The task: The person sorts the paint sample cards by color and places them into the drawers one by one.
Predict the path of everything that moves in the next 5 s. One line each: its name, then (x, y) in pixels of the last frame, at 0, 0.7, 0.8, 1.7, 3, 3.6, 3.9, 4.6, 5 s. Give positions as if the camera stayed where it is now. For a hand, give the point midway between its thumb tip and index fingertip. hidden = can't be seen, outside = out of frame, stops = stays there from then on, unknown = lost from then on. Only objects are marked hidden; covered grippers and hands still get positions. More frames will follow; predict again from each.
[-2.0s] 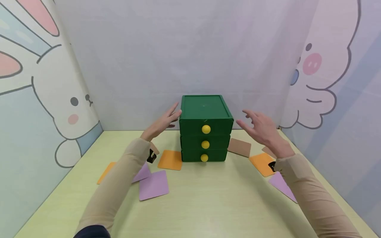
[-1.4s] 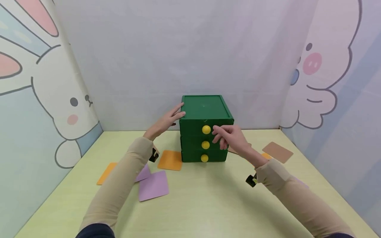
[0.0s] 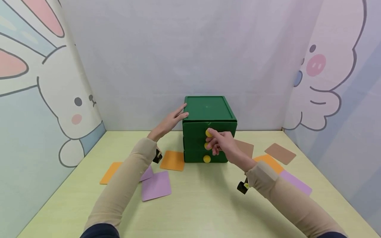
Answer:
green drawer with yellow knob: (210, 130) (209, 131) (210, 132) (210, 134) (211, 138) (211, 139) stops
right hand: (208, 137) (208, 140) (208, 140) (208, 144) (210, 152) (211, 154) (211, 156) (211, 160) (214, 163)

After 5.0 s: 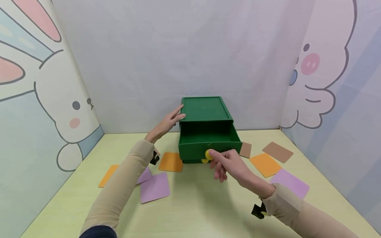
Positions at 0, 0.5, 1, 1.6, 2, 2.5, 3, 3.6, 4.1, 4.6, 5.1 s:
brown paint sample card: (246, 149) (246, 149) (246, 149) (244, 150) (244, 148) (243, 135) (246, 128) (248, 119) (234, 121) (220, 127) (217, 130)
right hand: (211, 163) (256, 116) (242, 135) (241, 149) (242, 146) (247, 137) (253, 129) (253, 122) (239, 124) (226, 129) (222, 130)

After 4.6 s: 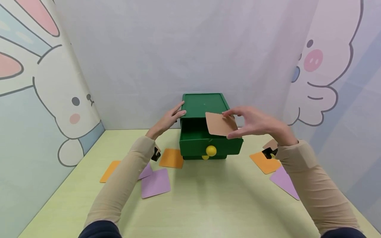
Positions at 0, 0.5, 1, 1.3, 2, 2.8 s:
brown paint sample card: (221, 124) (218, 128) (214, 135) stops
right hand: (227, 127) (223, 128) (235, 114) (260, 121) (279, 147) (279, 151)

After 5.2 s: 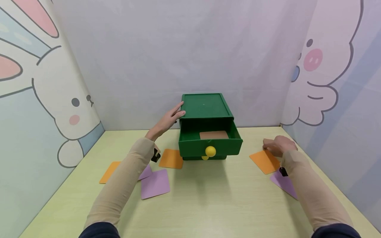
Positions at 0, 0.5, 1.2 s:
brown paint sample card: (270, 144) (270, 137) (268, 130)
right hand: (272, 148) (276, 138) (271, 132)

